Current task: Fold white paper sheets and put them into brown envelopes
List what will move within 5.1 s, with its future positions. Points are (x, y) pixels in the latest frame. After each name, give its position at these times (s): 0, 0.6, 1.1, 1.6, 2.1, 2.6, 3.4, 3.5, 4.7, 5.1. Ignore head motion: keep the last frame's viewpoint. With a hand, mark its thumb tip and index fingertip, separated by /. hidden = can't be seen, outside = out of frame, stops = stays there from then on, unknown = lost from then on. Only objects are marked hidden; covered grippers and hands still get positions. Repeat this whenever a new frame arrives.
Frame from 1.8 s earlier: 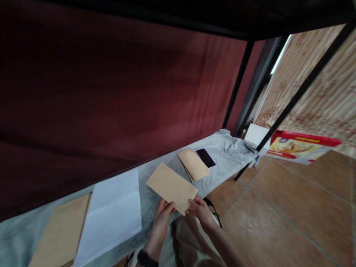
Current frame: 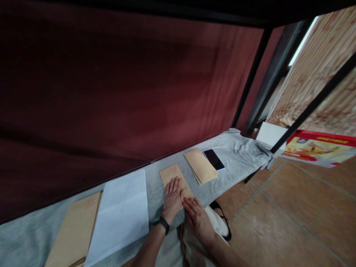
left hand: (184, 191)/(182, 180) (182, 180)/(180, 171) (181, 208)/(185, 194) (183, 224)/(184, 207) (182, 226)/(183, 208) (185, 228)/(182, 209) (183, 218)/(183, 202) (186, 208)/(187, 194) (180, 205)/(182, 191) (172, 210)/(170, 197)
right hand: (189, 215)/(182, 204) (189, 213)/(181, 201) (188, 216)/(181, 201) (193, 219)/(185, 204) (192, 218)/(184, 204) (194, 214)/(188, 200) (190, 218)/(185, 202) (190, 222)/(185, 204) stops

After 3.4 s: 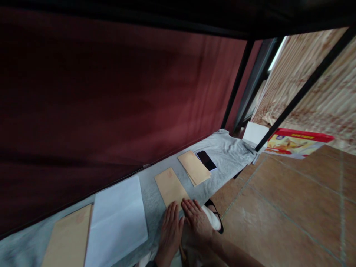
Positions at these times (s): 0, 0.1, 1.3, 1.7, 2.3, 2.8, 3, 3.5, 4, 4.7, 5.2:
brown envelope: (172, 190) (171, 188) (171, 187) (172, 190) (171, 189) (172, 190) (172, 190) (176, 190) (186, 182) (194, 166) (194, 167)
left hand: (181, 220)/(180, 205) (183, 210)/(183, 196) (177, 208)/(178, 194) (169, 213)/(166, 201) unknown
right hand: (187, 219)/(181, 205) (187, 223)/(181, 206) (188, 222)/(181, 204) (187, 225)/(182, 205) (186, 223)/(182, 204) (186, 226)/(180, 207) (189, 221)/(185, 204) (187, 211)/(179, 200) (200, 192)/(193, 190) (210, 176)/(211, 173) (208, 177)/(206, 174)

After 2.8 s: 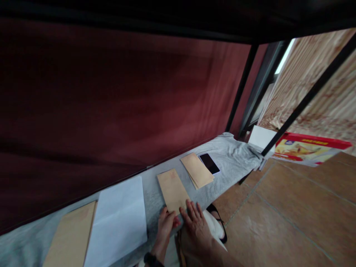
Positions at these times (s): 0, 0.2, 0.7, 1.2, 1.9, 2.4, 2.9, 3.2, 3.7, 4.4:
brown envelope: (174, 191) (174, 192) (178, 192) (187, 184) (197, 168) stops
left hand: (178, 211)/(175, 210) (177, 210)/(174, 209) (179, 209)/(179, 208) (194, 202)/(188, 197) (200, 178)/(194, 176) (197, 180)/(192, 177) (196, 182)/(195, 177) (198, 184)/(194, 176) (196, 185)/(194, 178) (195, 178)/(193, 172)
right hand: (187, 231)/(181, 209) (190, 225)/(186, 207) (189, 214)/(180, 203) (202, 195)/(195, 193) (213, 179)/(214, 176) (211, 180)/(209, 177) (211, 178)/(207, 180) (211, 178)/(207, 181) (212, 179)/(208, 178) (209, 192)/(205, 182)

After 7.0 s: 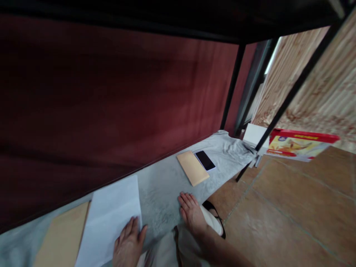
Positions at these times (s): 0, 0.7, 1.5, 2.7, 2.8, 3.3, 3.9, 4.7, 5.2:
white paper sheet: (111, 218) (111, 218) (111, 221) (166, 198) (165, 196) (164, 193) (165, 196) (168, 194) (171, 202)
left hand: (143, 230)/(139, 220) (140, 236)/(130, 228) (128, 239)/(132, 236) (153, 203)/(150, 195) (161, 199)/(159, 190) (177, 191)/(176, 182) (163, 198)/(161, 188) (156, 229)/(161, 222) (148, 238)/(158, 213)
right hand: (181, 209)/(177, 199) (184, 211)/(178, 200) (156, 216)/(150, 217) (183, 192)/(182, 193) (183, 192)/(181, 192) (187, 198)/(184, 193) (188, 199)/(187, 194) (200, 201)/(194, 197) (189, 213)/(183, 207)

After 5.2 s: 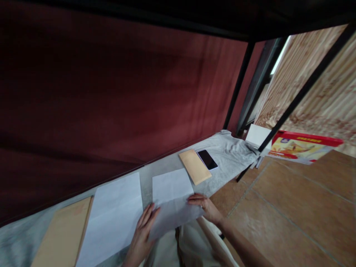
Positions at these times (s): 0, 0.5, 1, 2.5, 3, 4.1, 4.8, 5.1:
white paper sheet: (174, 200) (174, 206) (170, 201) (168, 189) stops
left hand: (150, 235)/(160, 210) (154, 232)/(162, 220) (145, 232)/(160, 213) (150, 197)/(149, 199) (149, 194)/(148, 196) (149, 193)/(147, 194) (165, 191)/(165, 180) (164, 190)/(165, 181)
right hand: (191, 211)/(186, 206) (193, 207)/(188, 206) (186, 203)/(181, 196) (186, 185)/(187, 187) (185, 181)/(186, 181) (170, 194)/(170, 184) (170, 188)/(169, 181) (166, 185)/(166, 177)

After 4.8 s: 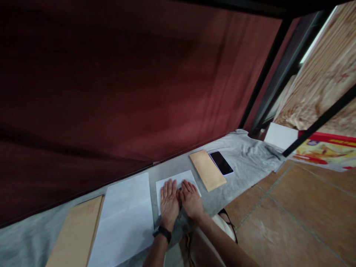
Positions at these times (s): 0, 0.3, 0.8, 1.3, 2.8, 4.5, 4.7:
white paper sheet: (178, 191) (178, 191) (177, 191) (178, 191) (178, 190) (169, 203) (174, 200)
left hand: (175, 194)/(176, 182) (174, 194)/(175, 183) (173, 192)/(169, 182) (175, 203)/(169, 192) (166, 198)/(163, 199) unknown
right hand: (181, 192)/(180, 184) (177, 189)/(176, 179) (182, 189)/(185, 178) (188, 202)/(190, 189) (182, 214)/(179, 201) (194, 196)/(189, 193) (187, 201)/(185, 198)

